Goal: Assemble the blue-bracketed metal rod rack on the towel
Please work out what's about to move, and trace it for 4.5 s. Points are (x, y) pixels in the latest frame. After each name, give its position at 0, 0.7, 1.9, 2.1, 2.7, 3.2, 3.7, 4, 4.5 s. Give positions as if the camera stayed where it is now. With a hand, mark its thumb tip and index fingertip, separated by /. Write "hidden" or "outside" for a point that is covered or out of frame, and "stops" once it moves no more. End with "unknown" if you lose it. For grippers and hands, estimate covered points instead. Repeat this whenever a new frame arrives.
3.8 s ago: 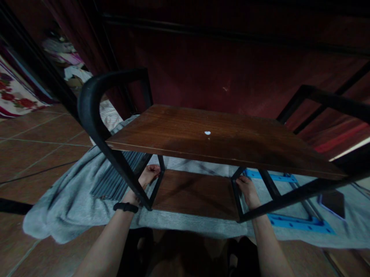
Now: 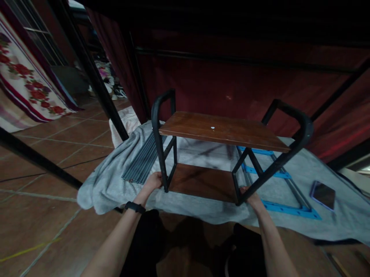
left hand: (166, 181)/(165, 181) (165, 188)/(162, 188) (151, 119)/(153, 123) (150, 119)/(151, 123) (154, 123)/(155, 126) (164, 111)/(164, 110) (174, 106)/(170, 113) stops
right hand: (238, 189)/(242, 195) (240, 197)/(242, 202) (303, 143)/(290, 149) (303, 144)/(291, 149) (298, 141)/(292, 149) (276, 123)/(275, 126) (261, 122)/(262, 125) stops

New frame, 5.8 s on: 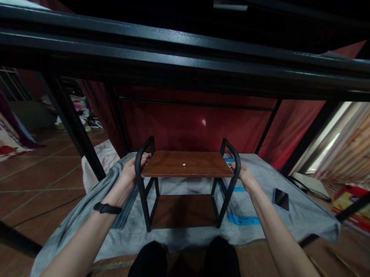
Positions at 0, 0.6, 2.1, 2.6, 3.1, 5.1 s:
left hand: (149, 160)/(147, 159) (141, 190)/(141, 188) unknown

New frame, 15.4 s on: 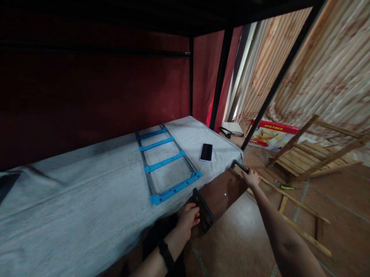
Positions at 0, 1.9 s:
two-tier wooden shelf with black metal frame: (224, 196) (206, 209)
left hand: (198, 209)/(196, 206) (96, 261)/(101, 258)

